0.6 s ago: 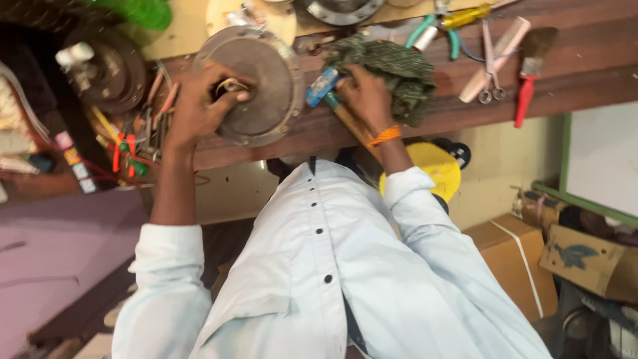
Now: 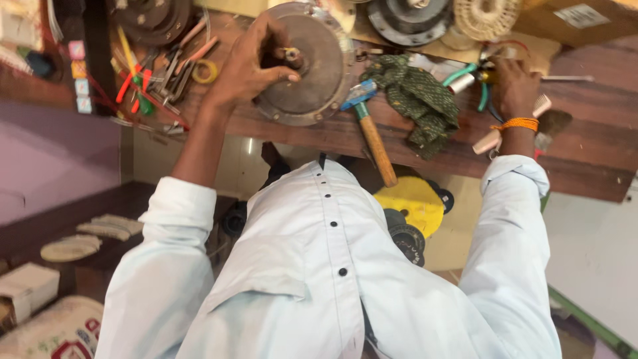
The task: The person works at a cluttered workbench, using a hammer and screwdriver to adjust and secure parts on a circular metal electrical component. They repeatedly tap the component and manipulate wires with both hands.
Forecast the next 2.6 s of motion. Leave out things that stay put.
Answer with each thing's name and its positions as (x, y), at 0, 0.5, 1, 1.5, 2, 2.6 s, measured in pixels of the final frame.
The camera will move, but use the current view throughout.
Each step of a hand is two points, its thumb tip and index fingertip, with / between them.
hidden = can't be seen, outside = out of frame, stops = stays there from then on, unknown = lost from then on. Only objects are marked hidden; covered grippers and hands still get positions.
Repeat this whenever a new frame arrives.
round brown metal motor housing with shaft: (297, 65) (304, 63) (313, 73) (315, 72) (303, 67) (303, 69)
long yellow-handled screwdriver: (528, 77) (561, 68) (486, 51) (449, 32) (394, 11) (428, 36)
left hand: (300, 77)/(281, 42) (315, 2)/outside (364, 62)/(378, 56) (361, 63)/(376, 54) (305, 37)/(320, 17) (324, 88)/(318, 68)
right hand: (505, 83)/(497, 59) (604, 87)/(635, 87) (573, 24)/(622, 37) (512, 7)/outside (457, 58)/(454, 53) (517, 78)/(549, 60)

